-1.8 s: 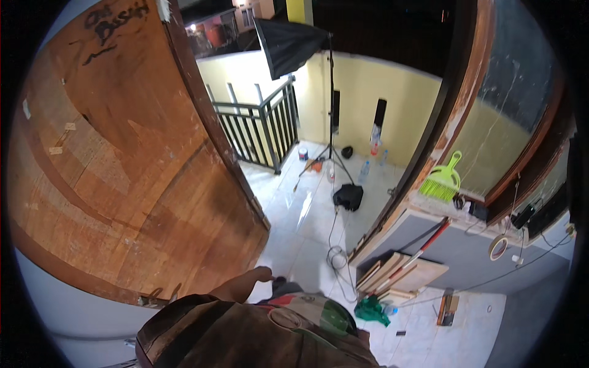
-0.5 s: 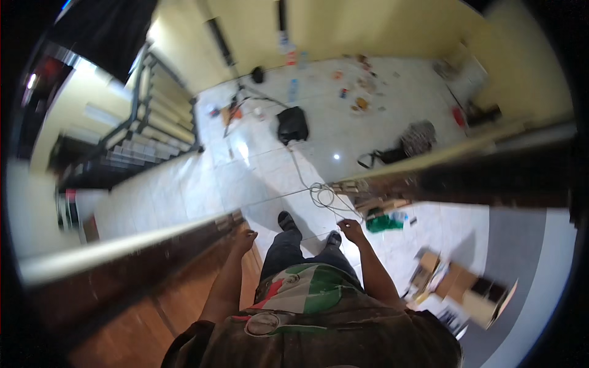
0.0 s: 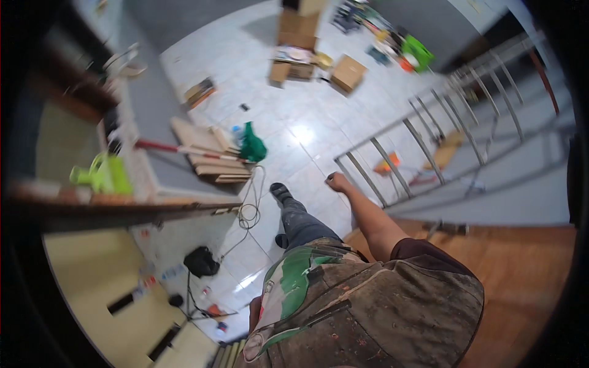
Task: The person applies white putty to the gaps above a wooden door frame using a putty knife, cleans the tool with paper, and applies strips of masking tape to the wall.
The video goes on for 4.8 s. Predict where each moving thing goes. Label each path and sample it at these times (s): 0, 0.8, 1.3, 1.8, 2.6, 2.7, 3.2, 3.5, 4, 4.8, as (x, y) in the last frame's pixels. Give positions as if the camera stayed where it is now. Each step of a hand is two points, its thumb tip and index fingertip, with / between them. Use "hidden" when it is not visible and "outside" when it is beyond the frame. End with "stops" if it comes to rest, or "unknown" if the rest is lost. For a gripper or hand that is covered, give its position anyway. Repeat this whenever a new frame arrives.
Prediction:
left hand: (264, 297)/(263, 298) (263, 163)/(262, 165) (274, 129)/(269, 135) (312, 57)/(305, 59) (347, 65)/(345, 65) (355, 49)/(353, 50) (385, 26)/(384, 27) (399, 44)/(400, 46) (406, 53)/(407, 55) (400, 48)/(400, 50)
right hand: (322, 184)/(326, 183) (360, 194)/(358, 197) (354, 195)/(354, 201) (382, 109)/(378, 112) (419, 75)/(419, 77) (419, 64)/(419, 65) (414, 53)/(416, 54) (405, 53)/(403, 51) (389, 59)/(384, 53) (394, 53)/(390, 50)

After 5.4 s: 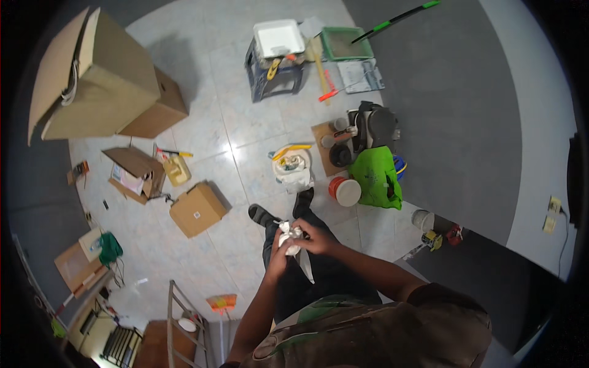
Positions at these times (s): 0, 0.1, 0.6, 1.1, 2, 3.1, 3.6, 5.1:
plastic bag of white putty: (290, 238) (289, 245) (304, 283) (368, 272) (305, 280) (264, 68) (265, 65) (284, 234)
yellow-handled putty knife: (276, 63) (276, 63) (276, 63) (276, 63) (276, 63) (281, 66) (280, 63) (385, 155)
left hand: (290, 240)/(286, 225) (285, 243)/(285, 229) (287, 263)/(293, 257) (337, 248)/(337, 247) (273, 275)/(280, 261) (254, 66)/(260, 67) (259, 64)/(265, 69) (288, 202)/(290, 192)
right hand: (294, 242)/(293, 229) (290, 247)/(291, 233) (301, 275)/(296, 251) (366, 262)/(369, 246) (328, 164)/(323, 159) (270, 79)/(269, 82) (274, 83)/(271, 88) (303, 201)/(291, 165)

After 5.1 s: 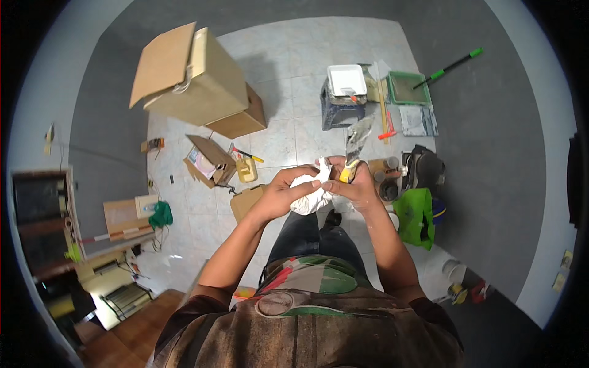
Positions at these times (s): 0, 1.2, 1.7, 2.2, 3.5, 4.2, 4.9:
plastic bag of white putty: (308, 193) (139, 308) (144, 288) (121, 285) (109, 314) (102, 318) (95, 315)
yellow-handled putty knife: (352, 158) (114, 280) (114, 253) (86, 251) (95, 309) (89, 314) (84, 310)
left hand: (317, 184)/(320, 181) (133, 306)/(136, 302) (137, 284)/(138, 279) (118, 282)/(119, 281) (104, 310)/(107, 310) (99, 319)/(99, 316) (93, 316)/(93, 314)
right hand: (324, 185)/(324, 167) (125, 289)/(126, 281) (124, 254)/(128, 253) (94, 251)/(96, 251) (103, 307)/(104, 307) (97, 313)/(97, 313) (90, 311)/(90, 310)

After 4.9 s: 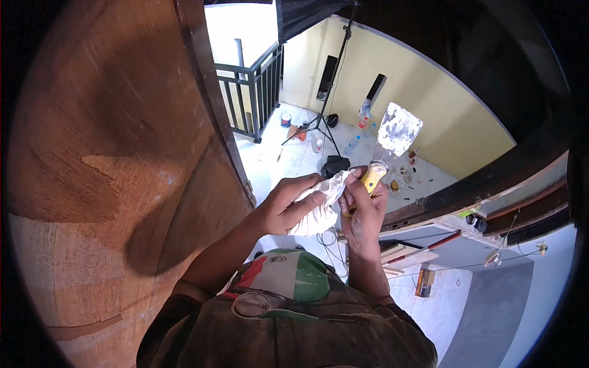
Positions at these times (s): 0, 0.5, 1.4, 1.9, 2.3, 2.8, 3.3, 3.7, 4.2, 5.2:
plastic bag of white putty: (318, 208) (324, 210) (337, 212) (348, 225) (349, 226) (349, 234) (355, 228) (353, 228) (362, 228) (354, 224)
yellow-handled putty knife: (383, 159) (391, 166) (385, 185) (390, 190) (411, 209) (382, 211) (389, 213) (393, 206) (402, 209) (407, 199)
left hand: (323, 196)/(328, 191) (327, 194)/(335, 185) (340, 198)/(344, 195) (355, 216)/(356, 210) (354, 209)/(354, 210) (334, 198)/(354, 210) (359, 258)/(358, 213) (350, 239)/(344, 229) (360, 233)/(360, 209) (345, 211)/(349, 200)
right hand: (349, 177)/(352, 177) (359, 183)/(362, 182) (358, 205)/(365, 189) (371, 213)/(372, 207) (386, 229)/(393, 214) (359, 232)/(362, 224) (365, 224)/(368, 221) (371, 221)/(372, 214) (373, 222)/(373, 217) (374, 210)/(380, 210)

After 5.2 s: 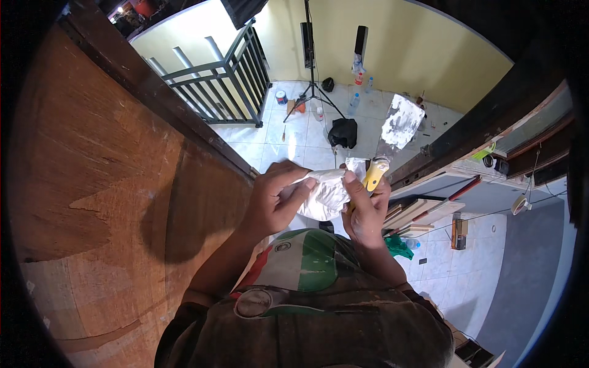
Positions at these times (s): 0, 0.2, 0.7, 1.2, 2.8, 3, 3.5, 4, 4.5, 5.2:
plastic bag of white putty: (325, 195) (322, 195) (318, 197) (314, 202) (289, 175) (292, 171) (287, 179) (278, 181) (274, 194) (245, 206)
yellow-handled putty knife: (386, 154) (379, 154) (372, 158) (365, 167) (341, 186) (339, 180) (333, 175) (321, 170) (283, 88) hidden
left hand: (312, 183)/(316, 169) (313, 186)/(314, 171) (307, 194)/(307, 182) (306, 200)/(302, 191) (283, 163)/(282, 149) (286, 157)/(286, 147) (289, 153)/(283, 152) (276, 155)/(273, 162) (265, 197)/(263, 195) (239, 212)/(236, 212)
right hand: (347, 174)/(355, 172) (342, 179)/(348, 173) (331, 185)/(341, 188) (325, 193)/(333, 198) (338, 208)/(344, 209) (335, 204)/(339, 211) (332, 194)/(330, 211) (335, 181)/(325, 204) (306, 103)/(274, 101) unknown

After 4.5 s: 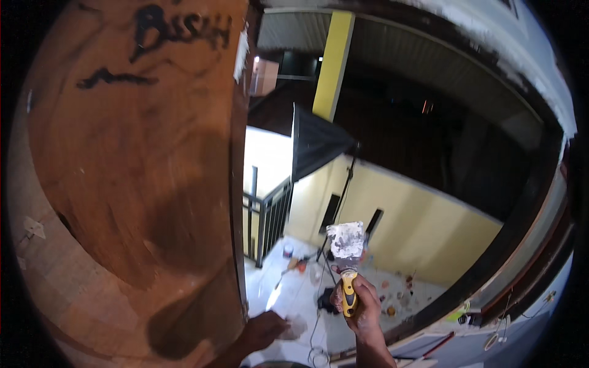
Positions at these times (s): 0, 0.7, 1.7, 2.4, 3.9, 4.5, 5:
plastic bag of white putty: (294, 328) (261, 328) (254, 337) (253, 337) (299, 305) (299, 320) (295, 331)
yellow-handled putty knife: (348, 265) outside outside outside hidden outside (461, 128)
left hand: (286, 327)/(284, 325) (255, 331)/(249, 330) (244, 331)/(242, 333) (246, 332)/(245, 334) (292, 317)/(294, 315) (292, 320)/(291, 319) (293, 326)/(291, 324)
right hand: (360, 278)/(337, 270) (277, 2)/outside outside outside outside outside (476, 136)/(504, 129)

